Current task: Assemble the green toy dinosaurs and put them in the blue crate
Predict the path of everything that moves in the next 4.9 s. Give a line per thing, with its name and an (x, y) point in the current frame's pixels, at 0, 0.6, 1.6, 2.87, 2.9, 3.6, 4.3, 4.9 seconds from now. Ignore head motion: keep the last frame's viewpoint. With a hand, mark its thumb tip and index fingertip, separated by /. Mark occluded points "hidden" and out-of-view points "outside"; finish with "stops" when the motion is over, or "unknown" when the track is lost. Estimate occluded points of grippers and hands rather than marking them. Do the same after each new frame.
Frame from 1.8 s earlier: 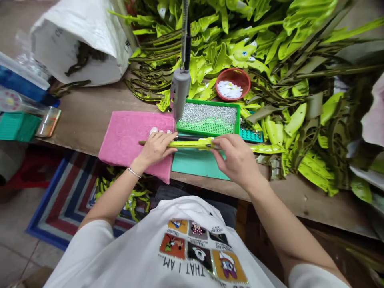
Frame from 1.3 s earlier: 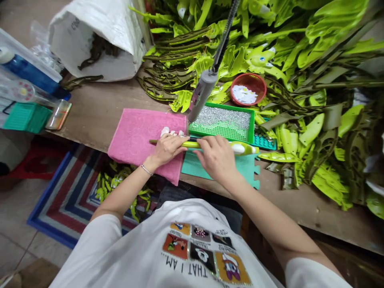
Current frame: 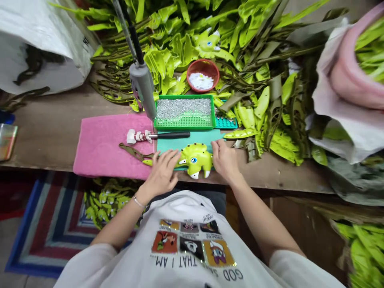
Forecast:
green toy dinosaur head assembly: (193, 159) (194, 160) (186, 153) (182, 157) (183, 157) (174, 156) (164, 152) (166, 150)
long dark olive lattice piece: hidden hidden (264, 104) (250, 141) (252, 141) (238, 136) (224, 136) (232, 144)
dark olive grip cover: (252, 150) (252, 150) (252, 150) (252, 150) (252, 150) (252, 150) (251, 146) (211, 148)
left hand: (174, 171)/(181, 154) (186, 166)/(183, 167) (186, 169)/(192, 142) (185, 169)/(194, 153) (184, 168)/(194, 153) (171, 175)/(162, 167) (171, 164)/(169, 155) (171, 163)/(168, 156)
right hand: (214, 143)/(213, 146) (214, 144)/(213, 145) (269, 95)/(260, 95) (201, 159)/(205, 153) (202, 158)/(206, 153) (197, 155)/(199, 151) (246, 148)/(247, 145) (221, 154)/(223, 145)

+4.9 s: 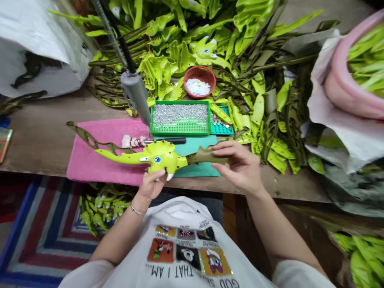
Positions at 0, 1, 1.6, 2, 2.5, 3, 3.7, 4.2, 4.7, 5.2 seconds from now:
green toy dinosaur head assembly: (159, 157) (151, 162) (153, 159) (150, 158) (144, 160) (143, 160) (146, 161) (145, 159) (145, 157) (146, 161)
long dark olive lattice piece: (225, 152) (219, 160) (209, 161) (208, 162) (217, 165) (214, 162) (208, 161) (207, 158) (211, 158) (222, 152)
dark olive grip cover: (205, 155) (179, 171) hidden hidden hidden hidden hidden hidden (184, 163) hidden
green leaf-shaped lower shell: hidden hidden hidden outside (206, 170) (207, 169) (202, 165) (202, 161) (203, 162) hidden
green leaf-shaped shell with screw holes: (236, 139) (236, 139) (236, 139) (236, 139) (236, 139) (236, 139) (236, 139) (236, 139) (259, 118) (206, 159)
left hand: (164, 170)/(162, 162) (167, 175)/(166, 170) (185, 169)/(192, 157) (177, 169)/(187, 163) (186, 179)/(184, 166) (187, 182)/(182, 164) (181, 175)/(182, 166) (178, 172)/(180, 166) (188, 172)/(189, 161) (195, 162)/(194, 167)
right hand: (213, 162)/(215, 154) (181, 175)/(181, 169) (332, 80)/(311, 87) outside (201, 167)/(199, 168) (198, 176)/(202, 166) (203, 164)/(206, 155) (242, 149)/(235, 142) (251, 135)/(258, 126) (205, 168)/(214, 150)

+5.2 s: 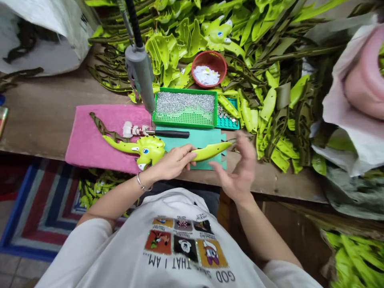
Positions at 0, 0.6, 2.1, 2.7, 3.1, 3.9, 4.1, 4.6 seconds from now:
green toy dinosaur head assembly: (148, 150) (147, 148) (146, 146) (142, 135) (140, 128) (143, 149) (148, 155) (174, 152)
long dark olive lattice piece: (228, 144) (222, 145) (216, 146) (221, 149) (225, 147) (217, 147) (225, 144) (225, 143)
dark olive grip cover: hidden hidden hidden hidden hidden (174, 160) (172, 162) (198, 156)
green leaf-shaped shell with screw holes: (210, 151) (196, 160) (201, 155) hidden hidden (194, 159) (194, 160) (218, 151)
left hand: (199, 153)/(197, 159) (194, 148)/(189, 153) (188, 166)/(189, 157) (181, 150)/(189, 134) (187, 141)/(190, 131) (164, 172)/(167, 142) (148, 175)/(142, 135) (177, 136)/(178, 125)
right hand: (208, 160)/(220, 142) (195, 162)/(191, 159) (217, 148)/(217, 152) (188, 152)/(180, 147) (189, 146)/(187, 139) (203, 160)/(194, 150) (204, 160)/(194, 149) (222, 135)/(213, 126)

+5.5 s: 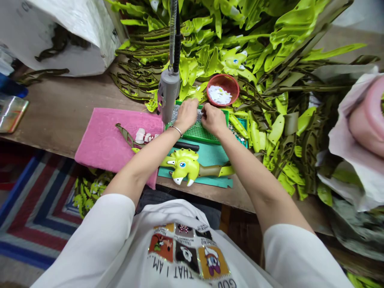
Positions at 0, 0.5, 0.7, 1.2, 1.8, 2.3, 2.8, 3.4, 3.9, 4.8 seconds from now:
left hand: (192, 108)/(198, 108) (198, 122)/(194, 124) (180, 151)/(176, 152) (173, 164)/(174, 167) (172, 171)/(175, 174) (164, 167)/(165, 165) (151, 166)/(152, 164) (134, 162)/(133, 163) (131, 154)/(131, 150) (130, 154)/(123, 147)
right hand: (205, 117)/(201, 113) (206, 125)/(202, 123) (201, 151)/(199, 149) (196, 161)/(196, 161) (178, 172)/(178, 169) (171, 167)/(169, 165) (163, 163)/(161, 164) (189, 136)/(186, 132) (193, 132)/(193, 125) (179, 186)/(176, 191)

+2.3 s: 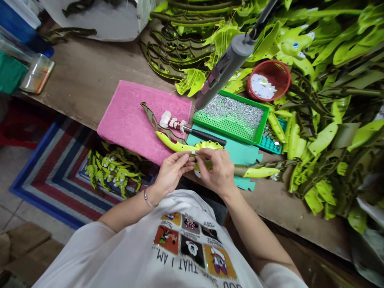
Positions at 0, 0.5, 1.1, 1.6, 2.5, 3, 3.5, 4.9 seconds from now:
green toy dinosaur head assembly: (205, 150) (205, 150) (205, 150) (205, 150) (205, 150) (208, 158) (204, 160) hidden
gray electric screwdriver: (224, 70) (224, 70) (224, 70) (224, 70) (224, 70) (224, 70) (191, 87) (221, 116)
left hand: (192, 156)/(190, 154) (178, 152)/(176, 149) (160, 144)/(157, 144) (156, 135)/(155, 131) (155, 135)/(148, 126) (178, 144)/(164, 137) (184, 145)/(168, 139) unknown
right hand: (198, 157)/(198, 155) (190, 151)/(190, 151) (221, 126)/(220, 121) (224, 123)/(227, 114) (201, 177)/(199, 182) (203, 114)/(215, 84) (157, 107)/(162, 104) (177, 126)/(183, 116)

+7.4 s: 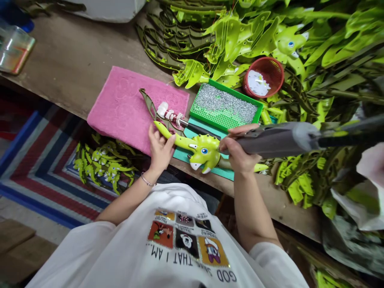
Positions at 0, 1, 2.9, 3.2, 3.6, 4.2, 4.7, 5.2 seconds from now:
green toy dinosaur head assembly: (204, 151) (202, 143) (195, 142) (193, 142) (188, 143) (185, 144) stops
green leaf-shaped shell with screw holes: (260, 168) hidden hidden hidden (231, 158) (231, 160) (228, 161) (224, 162)
gray electric screwdriver: (276, 141) hidden (260, 158) (272, 144) (276, 92) (293, 90) (316, 158) hidden
left hand: (175, 138)/(158, 126) (197, 160)/(197, 155) (203, 155)/(205, 130) (199, 157)/(202, 130) (197, 160)/(197, 131) (211, 162)/(212, 147) stops

